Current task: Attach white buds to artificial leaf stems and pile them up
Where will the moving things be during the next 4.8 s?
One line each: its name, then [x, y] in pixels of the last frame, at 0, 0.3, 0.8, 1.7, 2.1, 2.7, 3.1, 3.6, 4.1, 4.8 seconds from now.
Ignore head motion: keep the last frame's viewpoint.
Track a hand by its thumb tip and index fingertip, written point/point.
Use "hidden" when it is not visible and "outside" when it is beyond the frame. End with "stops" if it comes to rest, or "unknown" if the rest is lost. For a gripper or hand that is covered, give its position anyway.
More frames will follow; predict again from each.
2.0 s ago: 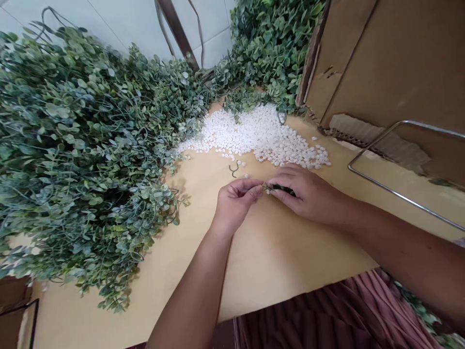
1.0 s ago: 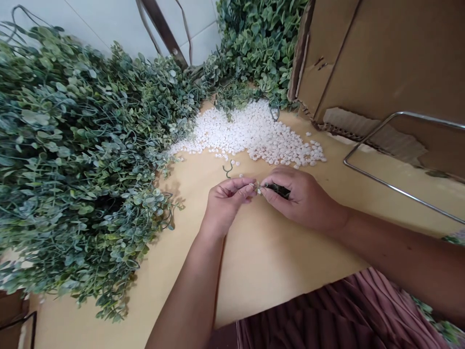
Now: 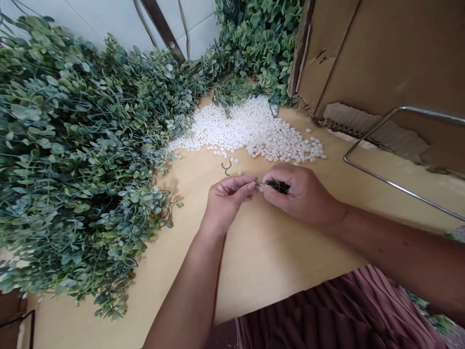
green leaf sprig: [275, 185] [275, 185] [274, 187] [279, 173] [269, 176] [267, 175] [268, 174] [273, 169] stops
left hand: [260, 183]/[256, 181] [260, 183]/[256, 181] [262, 185]/[256, 182] [269, 181]/[265, 177] [277, 173]/[266, 174] [256, 179]/[253, 178] [232, 174]/[234, 169] [245, 173]/[245, 170] [260, 178]/[256, 175] [260, 179]/[255, 175]
right hand: [266, 185]/[269, 194] [267, 187]/[268, 194] [266, 188]/[265, 194] [270, 156]/[271, 169] [266, 163]/[264, 167] [261, 183]/[261, 185] [264, 180]/[275, 188] [259, 180]/[264, 182] [260, 180]/[270, 186] [266, 177]/[278, 184]

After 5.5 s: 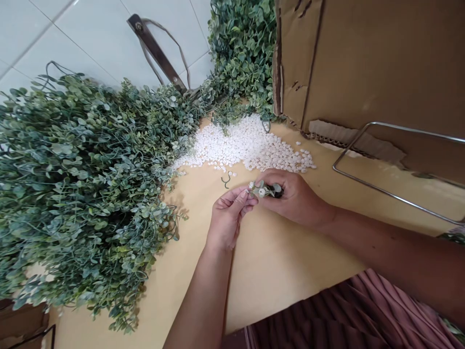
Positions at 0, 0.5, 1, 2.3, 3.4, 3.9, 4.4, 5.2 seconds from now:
green leaf sprig: [266, 190] [266, 189] [267, 191] [267, 189] [288, 191] hidden hidden hidden
single-stem leaf sprig: hidden hidden hidden hidden hidden [157, 219] [107, 193] [133, 220]
left hand: [252, 192]/[252, 189] [253, 191]/[252, 189] [257, 191]/[254, 190] [256, 191]/[251, 188] [247, 190]/[249, 188] [157, 226]/[162, 211] [94, 199]/[96, 193] [84, 226]/[84, 213]
right hand: [260, 194]/[261, 198] [258, 194]/[260, 198] [258, 194]/[259, 200] [260, 193]/[260, 197] [271, 200]/[274, 200] unknown

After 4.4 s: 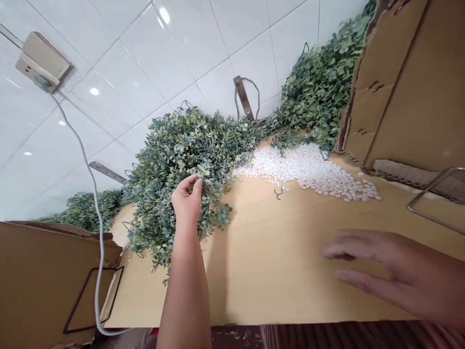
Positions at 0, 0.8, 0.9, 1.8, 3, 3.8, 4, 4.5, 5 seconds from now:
green leaf sprig with looped stem: hidden [266, 237] [266, 237] [266, 237] [266, 237] [327, 212] [335, 217] [339, 220] [327, 218]
single-stem leaf sprig: [204, 177] [220, 197] [209, 198] [260, 188] hidden hidden hidden hidden hidden
green leaf sprig with looped stem: hidden hidden hidden hidden [229, 217] [242, 211] stops
left hand: [199, 179]/[198, 176] [200, 191]/[196, 185] [195, 190]/[190, 186] [230, 193]/[224, 187] [232, 217]/[239, 211] [290, 188]/[292, 189] [298, 196]/[294, 196] [303, 204]/[298, 202] [306, 205]/[301, 202]
right hand: [324, 255]/[315, 229] [257, 211]/[254, 206] [261, 208]/[259, 204] [270, 182]/[278, 185] [348, 203]/[343, 192] [317, 207]/[311, 204] [321, 203]/[313, 199] [328, 218]/[328, 221] [314, 209]/[310, 213]

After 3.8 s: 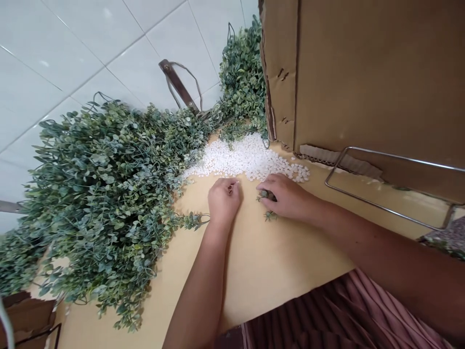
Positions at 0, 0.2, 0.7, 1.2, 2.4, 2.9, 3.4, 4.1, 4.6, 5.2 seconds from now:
green leaf sprig with looped stem: [269, 203] [274, 206] [278, 209] [266, 211] [255, 205] [255, 206] [255, 205] [255, 205] [256, 205] [255, 202]
left hand: [237, 184]/[240, 184] [241, 193]/[238, 193] [246, 201]/[243, 198] [246, 202]/[245, 199] [249, 202]/[245, 198] [249, 201]/[245, 198] [249, 200]/[246, 197] [249, 199]/[244, 197] [250, 201]/[246, 199] [243, 202]/[240, 196]
right hand: [262, 198]/[258, 195] [263, 194]/[258, 191] [271, 207]/[271, 209] [256, 203]/[253, 208] [253, 200]/[257, 202] [254, 199]/[258, 201] [254, 199]/[257, 200] [252, 201]/[255, 206] [253, 200]/[254, 205] [251, 192]/[255, 196]

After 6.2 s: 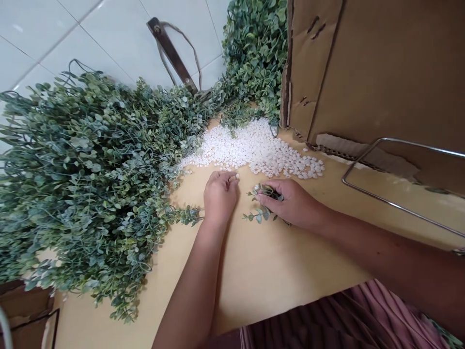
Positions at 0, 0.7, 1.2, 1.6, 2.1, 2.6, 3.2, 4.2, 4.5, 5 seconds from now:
green leaf sprig with looped stem: [266, 201] [268, 190] [269, 198] [266, 198] [268, 199] stops
left hand: [234, 180]/[236, 175] [240, 173]/[244, 172] [251, 195]/[251, 191] [252, 196]/[251, 190] [253, 196]/[255, 192] [253, 195]/[254, 193] [253, 194]/[254, 191] [253, 194]/[255, 191] [255, 196]/[255, 192] [257, 198]/[257, 195]
right hand: [256, 195]/[267, 205] [258, 190]/[266, 195] [257, 196]/[263, 200] stops

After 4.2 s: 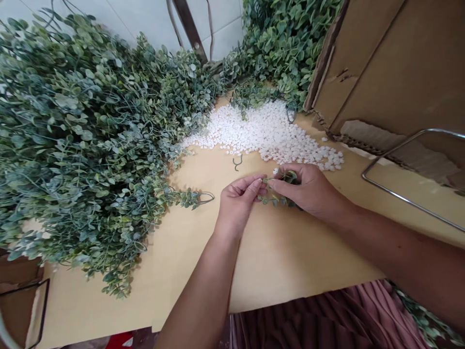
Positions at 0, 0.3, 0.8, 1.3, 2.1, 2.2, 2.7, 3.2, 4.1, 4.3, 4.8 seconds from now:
small curved green stem piece: [237, 163] [237, 163] [237, 163] [237, 163] [237, 163] [237, 163] [240, 161] [230, 172] stops
left hand: [266, 180]/[267, 177] [267, 182]/[267, 178] [270, 184]/[269, 181] [273, 185]/[269, 185] [266, 188]/[258, 187] [266, 187]/[257, 186] [246, 173]/[246, 164] [223, 170]/[222, 164] [255, 183]/[249, 181] [260, 184]/[252, 176] [266, 189]/[257, 182]
right hand: [268, 184]/[276, 189] [268, 185]/[274, 190] [269, 186]/[275, 191] [267, 186]/[272, 191] [264, 196]/[274, 186] [267, 192]/[279, 190] [268, 184]/[276, 187] [267, 183]/[267, 187] [261, 188]/[265, 194] [260, 189]/[259, 193] [264, 186]/[262, 193]

